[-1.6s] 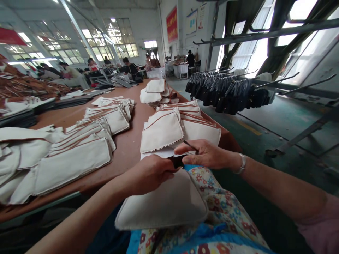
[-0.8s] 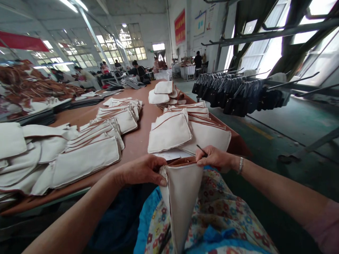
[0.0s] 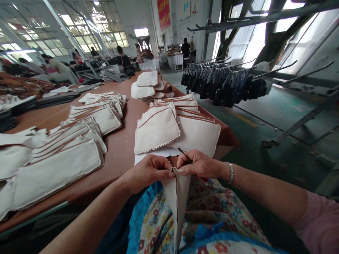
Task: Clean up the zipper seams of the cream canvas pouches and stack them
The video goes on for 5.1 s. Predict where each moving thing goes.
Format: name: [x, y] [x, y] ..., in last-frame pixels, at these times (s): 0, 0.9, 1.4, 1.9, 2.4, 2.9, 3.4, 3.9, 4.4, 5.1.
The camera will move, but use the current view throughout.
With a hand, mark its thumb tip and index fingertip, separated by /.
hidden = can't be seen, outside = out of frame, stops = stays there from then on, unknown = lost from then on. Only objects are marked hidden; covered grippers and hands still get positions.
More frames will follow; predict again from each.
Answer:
cream canvas pouch with brown zipper: [177, 198] [184, 200] [181, 204] [183, 206] [182, 209] [181, 206] [174, 201] [119, 155] [146, 77] [146, 77]
red-handled thread snips: [185, 155] [186, 156] [196, 165] [195, 159] [201, 173] [199, 172] [179, 156] [178, 115] [177, 93] [169, 108]
left hand: [177, 175]/[174, 177] [176, 173]/[174, 183] [177, 169]/[179, 186] [185, 184]/[182, 192] [185, 185]/[178, 194] [184, 184]/[175, 191] [172, 179]/[163, 188] unknown
right hand: [179, 174]/[181, 173] [182, 173]/[180, 173] [185, 178]/[183, 180] [190, 171]/[188, 179] [190, 187]/[188, 185] [185, 186]/[188, 186] [173, 173]/[175, 171] [126, 106]/[133, 103] [168, 88]/[168, 89] [161, 112]/[162, 111]

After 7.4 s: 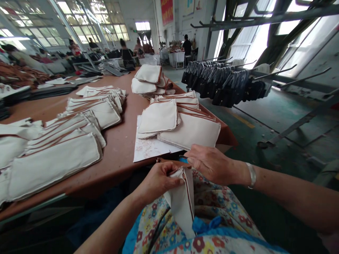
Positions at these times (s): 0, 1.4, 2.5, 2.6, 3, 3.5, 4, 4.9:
cream canvas pouch with brown zipper: [181, 201] [186, 202] [185, 199] [184, 199] [183, 199] [183, 199] [186, 203] [191, 202]
red-handled thread snips: [184, 158] [192, 171] [188, 149] [183, 154] [184, 157] [185, 171] [186, 176] [190, 178]
left hand: [185, 181]/[179, 179] [187, 184]/[179, 186] [189, 181]/[182, 180] [186, 176]/[180, 179] [183, 173]/[178, 179] [181, 172]/[176, 176] [184, 179]/[177, 181] [188, 178]/[183, 182]
right hand: [188, 164]/[191, 170] [203, 183]/[210, 189] [187, 163]/[181, 159] [185, 170]/[178, 166] [180, 176]/[182, 171] [192, 172]/[196, 187] [190, 185]/[197, 195] [195, 183]/[205, 197]

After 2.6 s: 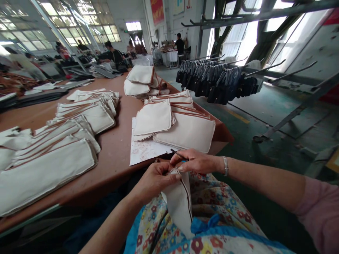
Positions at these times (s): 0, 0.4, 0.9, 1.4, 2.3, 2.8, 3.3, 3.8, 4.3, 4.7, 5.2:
cream canvas pouch with brown zipper: [179, 201] [178, 202] [178, 202] [182, 204] [184, 203] [184, 203] [183, 203] [185, 206] [183, 205] [180, 202] [180, 198]
red-handled thread snips: [179, 155] [179, 158] [181, 172] [182, 177] [186, 178] [208, 185] [186, 158] [179, 170] [195, 171] [189, 141] [181, 149]
left hand: [182, 177]/[176, 181] [179, 174]/[175, 180] [177, 173]/[172, 178] [180, 180]/[174, 182] [184, 178]/[179, 184] [189, 182]/[182, 184] [182, 175]/[182, 183] [182, 177]/[183, 182] [181, 175]/[179, 180] [178, 169]/[181, 176] [177, 168]/[174, 176]
right hand: [181, 171]/[174, 168] [177, 177]/[179, 172] [188, 173]/[193, 188] [186, 186]/[193, 195] [191, 183]/[201, 197] [186, 166]/[193, 178] [183, 177]/[183, 172] [184, 174]/[185, 176] [181, 172]/[182, 172] [179, 160]/[176, 153] [177, 170]/[178, 168]

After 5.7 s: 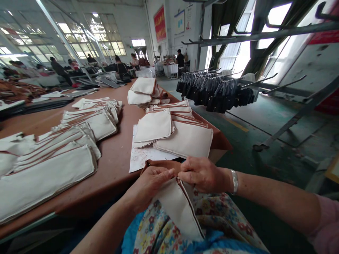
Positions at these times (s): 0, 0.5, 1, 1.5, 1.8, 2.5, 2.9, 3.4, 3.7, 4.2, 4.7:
cream canvas pouch with brown zipper: [179, 206] [181, 210] [178, 207] [175, 203] [162, 164] [162, 200] [160, 211] [166, 208] [168, 207] [170, 208] [172, 211]
red-handled thread snips: hidden hidden [179, 164] [184, 156] [182, 157] [178, 155] [179, 152] [177, 158] [176, 155] [177, 157] [184, 169]
left hand: [175, 170]/[177, 184] [179, 178]/[175, 191] [175, 176]/[171, 186] [178, 179]/[169, 189] unknown
right hand: [186, 179]/[181, 182] [188, 190]/[184, 189] [177, 181]/[182, 180] [179, 179]/[183, 179] [181, 186]/[178, 178] [164, 176]/[164, 172] [174, 172]/[165, 168] [168, 178]/[169, 173] [170, 175]/[171, 173] [171, 175]/[171, 172] [176, 176]/[172, 178]

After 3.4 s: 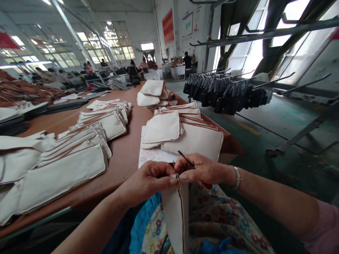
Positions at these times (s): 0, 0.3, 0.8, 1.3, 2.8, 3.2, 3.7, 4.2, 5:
cream canvas pouch with brown zipper: [176, 212] [176, 211] [178, 212] [181, 215] [181, 214] [183, 219] [164, 194] [156, 136] [149, 88]
red-handled thread snips: [188, 162] [186, 158] [187, 159] [195, 173] [192, 163] [200, 169] [155, 173] [175, 146] [188, 129]
left hand: [180, 180]/[176, 186] [177, 177]/[178, 183] [179, 175]/[180, 183] [181, 177]/[184, 184] [185, 183]/[179, 194] [171, 172]/[179, 194] [142, 172]/[143, 187] [137, 149]/[133, 142] [170, 116]/[170, 115]
right hand: [179, 181]/[180, 176] [181, 178]/[182, 176] [182, 178]/[182, 175] [187, 180]/[183, 182] [191, 183]/[192, 184] [193, 191]/[194, 191] [155, 201]/[154, 183] unknown

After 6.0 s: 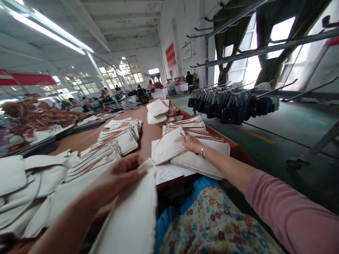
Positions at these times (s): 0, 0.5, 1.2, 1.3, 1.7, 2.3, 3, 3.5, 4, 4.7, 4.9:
cream canvas pouch with brown zipper: [132, 215] [191, 219] [195, 215] [195, 214] [193, 214] [195, 222] [196, 227] [202, 225] [202, 216] [182, 225] [180, 221]
red-handled thread snips: [183, 137] [193, 167] [196, 170] [197, 171] [195, 171] [197, 175] [204, 175] [202, 180] [205, 175] [197, 162] [191, 169]
left hand: [152, 176]/[150, 176] [181, 201]/[179, 184] [191, 187]/[187, 193] [191, 187]/[188, 192] [189, 188]/[187, 195] [190, 189]/[188, 197] [195, 195]/[192, 207] [193, 192]/[189, 207] [177, 201]/[176, 206] [155, 223]/[160, 217] [174, 215]/[177, 204]
right hand: [180, 143]/[180, 140] [191, 187]/[183, 181] [192, 184]/[194, 187] [193, 183]/[193, 187] [192, 180]/[190, 184] [193, 191]/[193, 192] [199, 186]/[198, 192] [199, 201]/[202, 204] [201, 189]/[203, 193] [191, 180]/[192, 180] [187, 181]/[184, 177]

